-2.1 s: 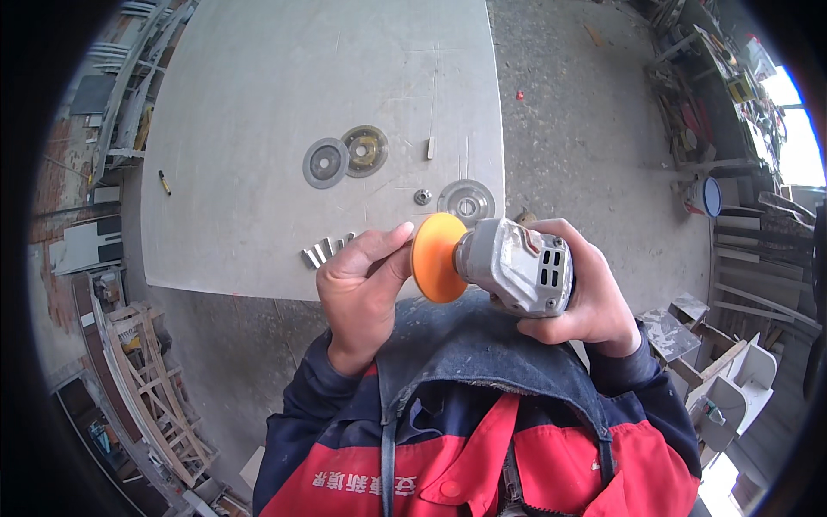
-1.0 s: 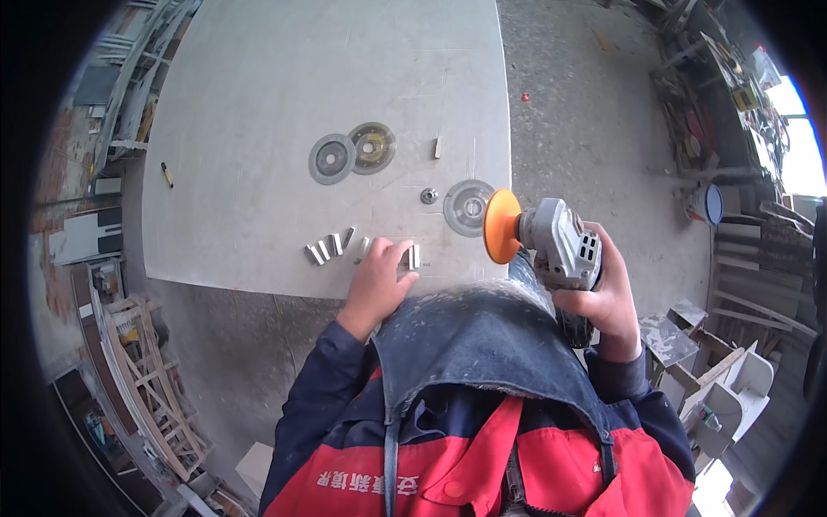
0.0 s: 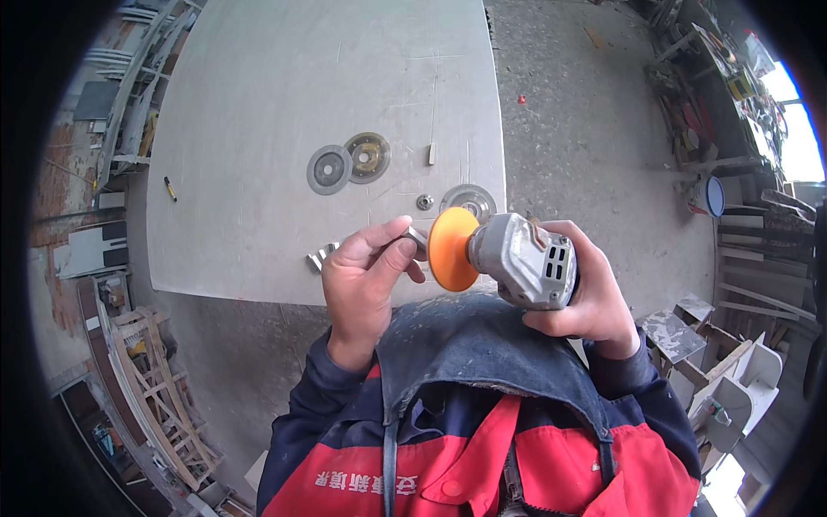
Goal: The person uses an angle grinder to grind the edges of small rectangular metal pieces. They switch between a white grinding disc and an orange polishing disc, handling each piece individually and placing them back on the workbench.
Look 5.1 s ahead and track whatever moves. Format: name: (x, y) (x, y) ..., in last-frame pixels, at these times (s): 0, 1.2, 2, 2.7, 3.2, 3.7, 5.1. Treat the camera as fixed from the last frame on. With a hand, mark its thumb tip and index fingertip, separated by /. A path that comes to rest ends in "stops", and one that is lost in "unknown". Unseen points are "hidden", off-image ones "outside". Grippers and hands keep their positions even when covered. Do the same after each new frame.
angle grinder with orange pad: (519, 261) (556, 239) (516, 265) (508, 269) (547, 245) (551, 247) (511, 260)
small rectangular metal piece: (417, 238) (432, 307) (411, 246) (406, 239) (372, 246) (369, 253) (369, 253)
small rectangular metal piece: (414, 261) (414, 261) (414, 261) (414, 261) (414, 261) (418, 257) (408, 235)
left hand: (405, 244)/(405, 219) (424, 300)/(426, 290) (400, 253)/(398, 223) (401, 255)/(396, 229) (363, 248)/(363, 234) (417, 263)/(409, 262) (400, 247)/(400, 215)
right hand: (531, 317)/(525, 236) (560, 289)/(559, 224) (528, 321)/(524, 240) (523, 328)/(515, 238) (551, 295)/(550, 227) (554, 296)/(556, 230) (525, 318)/(520, 234)

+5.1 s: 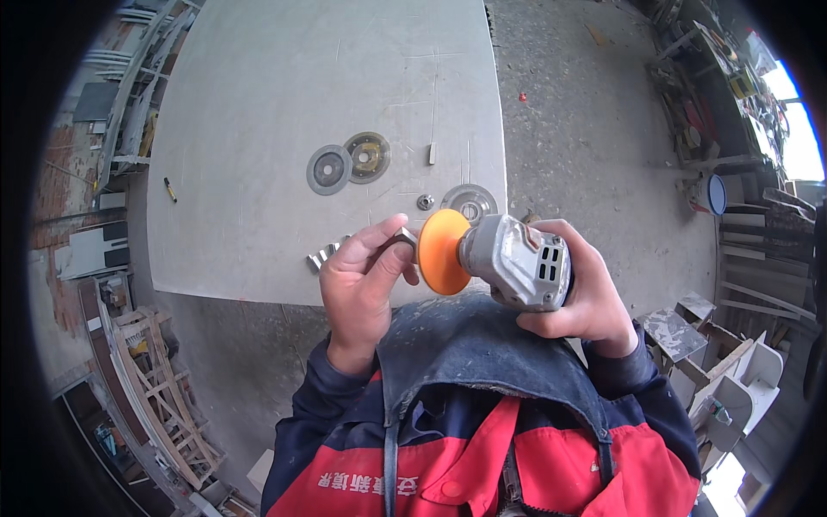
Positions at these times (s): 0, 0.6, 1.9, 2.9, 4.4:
angle grinder with orange pad: (512, 261) (506, 269) (512, 265) (558, 224) (484, 110)
small rectangular metal piece: (408, 237) (406, 242) (410, 236) (330, 249) hidden
bunch of small metal pieces: (323, 256) (323, 256) (323, 256) hidden (371, 229)
left hand: (400, 248)/(401, 216) (401, 251)/(399, 225) (406, 248)/(403, 220) (318, 257)/(313, 233) (373, 253)/(363, 231)
right hand: (526, 319)/(520, 235) (522, 321)/(515, 239) (526, 320)/(521, 238) (561, 259)/(556, 208) (534, 183)/(530, 131)

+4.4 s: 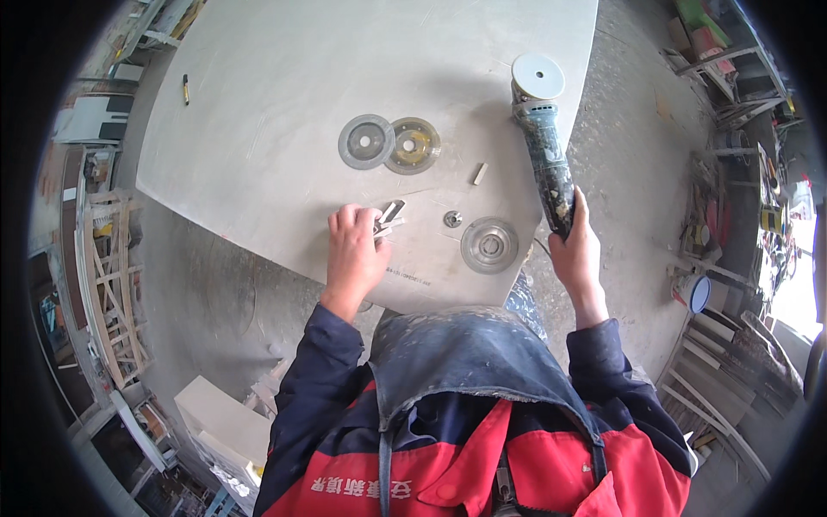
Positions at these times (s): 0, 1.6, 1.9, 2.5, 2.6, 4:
angle grinder with orange pad: (545, 149) (533, 134) stops
bunch of small metal pieces: (386, 220) (346, 298) (379, 335) (382, 364) (377, 365) hidden
small rectangular metal piece: (479, 173) hidden hidden (407, 184) (411, 185) hidden
left hand: (378, 240)/(376, 216) (332, 280)/(337, 272) (364, 314)/(371, 306) (367, 346)/(374, 338) (362, 345)/(369, 335) (172, 304)/(175, 307)
right hand: (557, 237)/(577, 189) (404, 229)/(402, 210) (399, 227)/(396, 212) (408, 199)/(409, 184) (417, 194)/(418, 183) (219, 88)/(229, 83)

